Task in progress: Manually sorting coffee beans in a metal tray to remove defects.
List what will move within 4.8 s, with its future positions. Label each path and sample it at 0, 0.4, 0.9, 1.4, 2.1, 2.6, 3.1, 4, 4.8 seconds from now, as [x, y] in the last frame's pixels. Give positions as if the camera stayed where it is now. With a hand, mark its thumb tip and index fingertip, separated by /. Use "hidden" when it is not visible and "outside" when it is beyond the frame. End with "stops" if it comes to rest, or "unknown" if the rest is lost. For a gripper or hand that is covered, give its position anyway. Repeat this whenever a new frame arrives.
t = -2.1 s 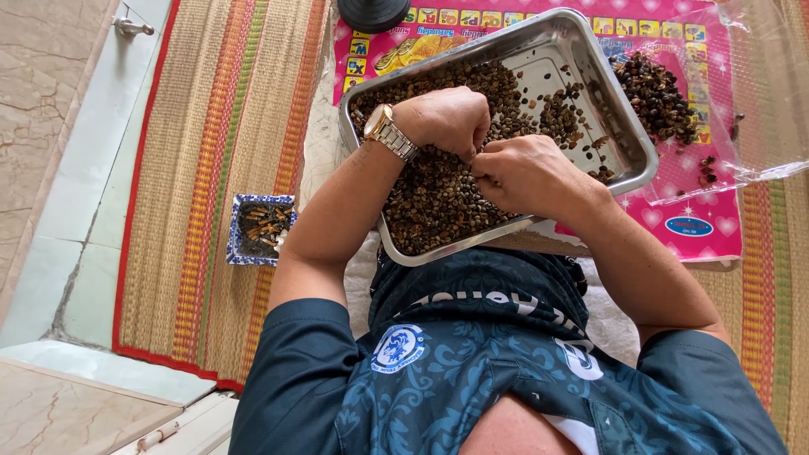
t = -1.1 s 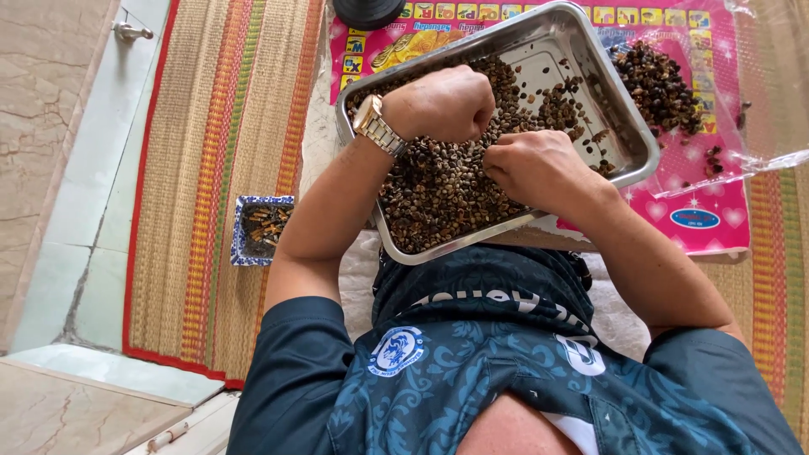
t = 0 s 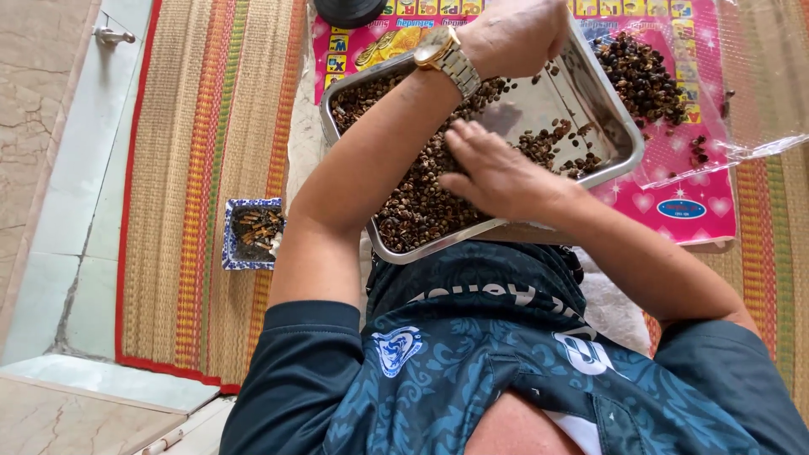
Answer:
left hand: [535, 50]/[542, 67] [498, 68]/[509, 74] [492, 80]/[501, 73] [483, 91]/[493, 99] [547, 56]/[552, 75] [487, 78]/[489, 81] [433, 107]/[449, 118] [599, 37]/[591, 57] [443, 129]/[448, 138]
right hand: [446, 178]/[449, 131] [452, 202]/[440, 165] [540, 105]/[538, 92] [535, 90]/[551, 83] [554, 134]/[546, 121] [512, 126]/[507, 113] [489, 123]/[491, 118] [473, 141]/[475, 145] [535, 107]/[533, 90]

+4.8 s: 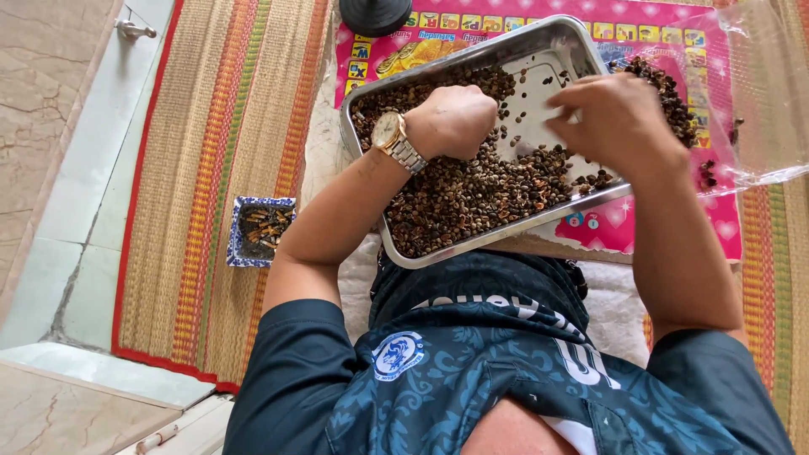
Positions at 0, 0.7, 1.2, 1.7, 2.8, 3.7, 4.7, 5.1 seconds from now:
dark coffee bean: hidden [489, 131] [656, 84] hidden hidden hidden hidden hidden
right hand: [550, 118]/[549, 101] [505, 147]/[505, 150] [657, 89]/[675, 77] [503, 144]/[500, 134] [493, 152]/[493, 146] [549, 100]/[544, 104] [490, 163]/[489, 162] [536, 131]/[532, 132]

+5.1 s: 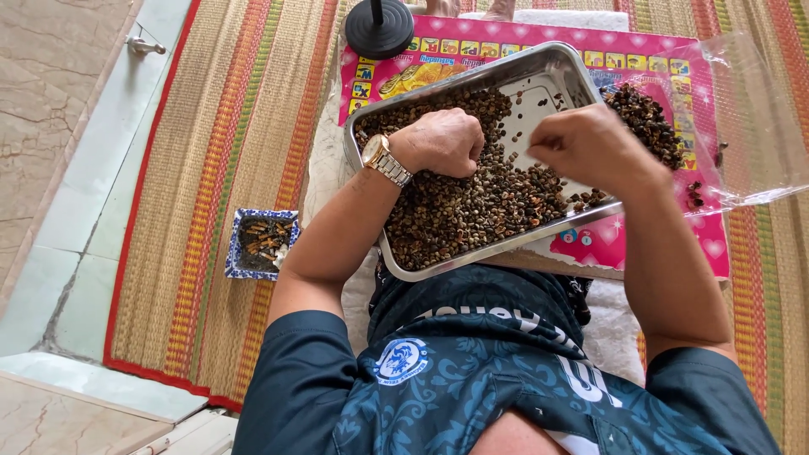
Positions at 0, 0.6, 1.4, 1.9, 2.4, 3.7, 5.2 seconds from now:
dark coffee bean: hidden hidden [494, 161] [557, 128] [663, 106] hidden hidden
right hand: [535, 149]/[531, 150] [530, 155]/[537, 133] [501, 165]/[498, 163] [561, 126]/[556, 130] [670, 106]/[673, 100] [605, 119]/[598, 124] [656, 107]/[652, 104]

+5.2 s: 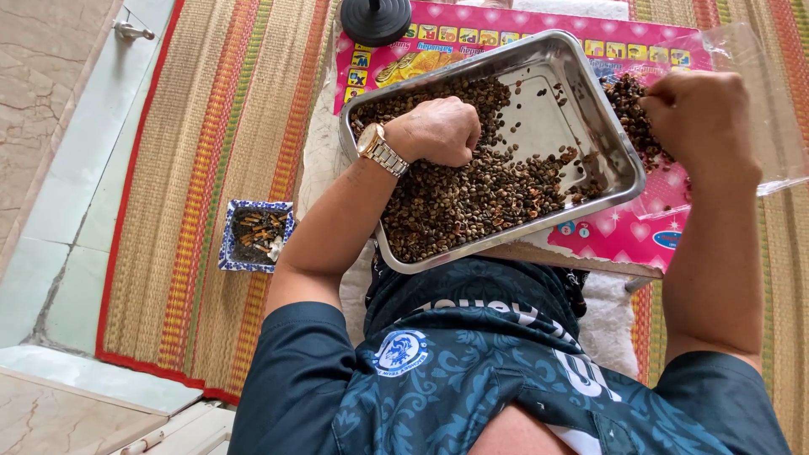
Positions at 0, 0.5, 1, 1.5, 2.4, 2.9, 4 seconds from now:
dark coffee bean: hidden hidden [476, 177] [632, 96] hidden hidden hidden
dark coffee bean: hidden hidden hidden hidden hidden [480, 166] [645, 103]
right hand: [655, 101]/[652, 98] [503, 190]/[502, 164] [481, 185]/[478, 184] [638, 98]/[643, 108] [492, 210]/[496, 197] [489, 169]/[489, 173] [657, 102]/[652, 101]

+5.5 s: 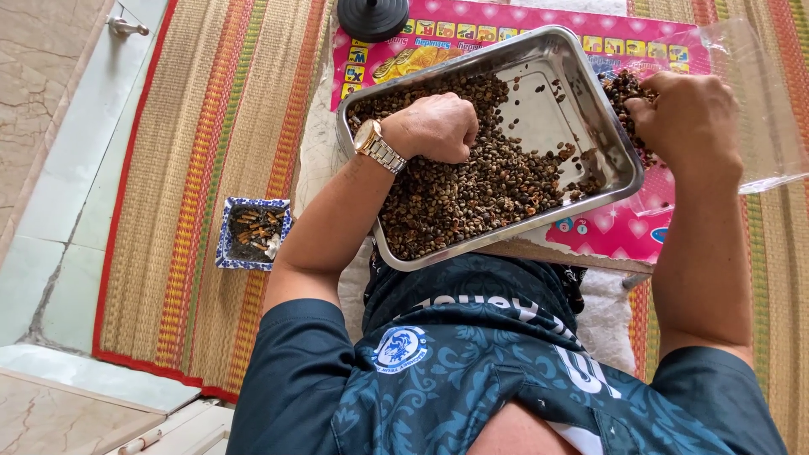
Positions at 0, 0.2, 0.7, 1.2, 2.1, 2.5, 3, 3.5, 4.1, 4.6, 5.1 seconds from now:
dark coffee bean: hidden hidden hidden [465, 173] [496, 165] [634, 99] hidden hidden hidden hidden hidden
dark coffee bean: hidden hidden hidden hidden hidden hidden hidden [470, 167] [475, 165] [486, 161] [632, 101]
right hand: [640, 104]/[649, 91] [603, 107]/[606, 93] [470, 202]/[472, 188] [473, 179]/[472, 178] [508, 167]/[501, 169] [647, 99]/[638, 95] [527, 160]/[537, 135] [480, 183]/[478, 175] [482, 167]/[479, 169] [495, 164]/[489, 166] [639, 108]/[639, 102]

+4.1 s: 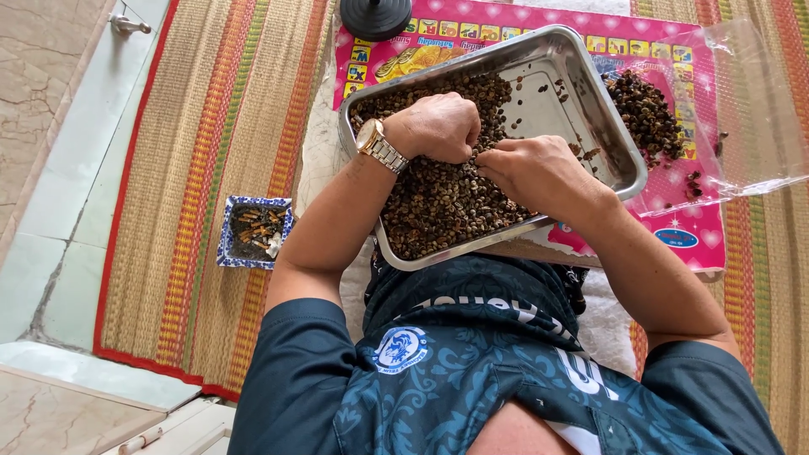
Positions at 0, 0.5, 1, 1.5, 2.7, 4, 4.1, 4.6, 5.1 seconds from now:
dark coffee bean: [478, 163] [489, 160] [637, 99] hidden hidden hidden hidden hidden hidden
right hand: [485, 166]/[482, 168] [498, 162]/[492, 164] [644, 106]/[644, 100] [492, 199]/[498, 178] [574, 133]/[577, 111] [636, 108]/[631, 114] [634, 105]/[630, 116] [526, 187]/[559, 174] [498, 181]/[504, 183]

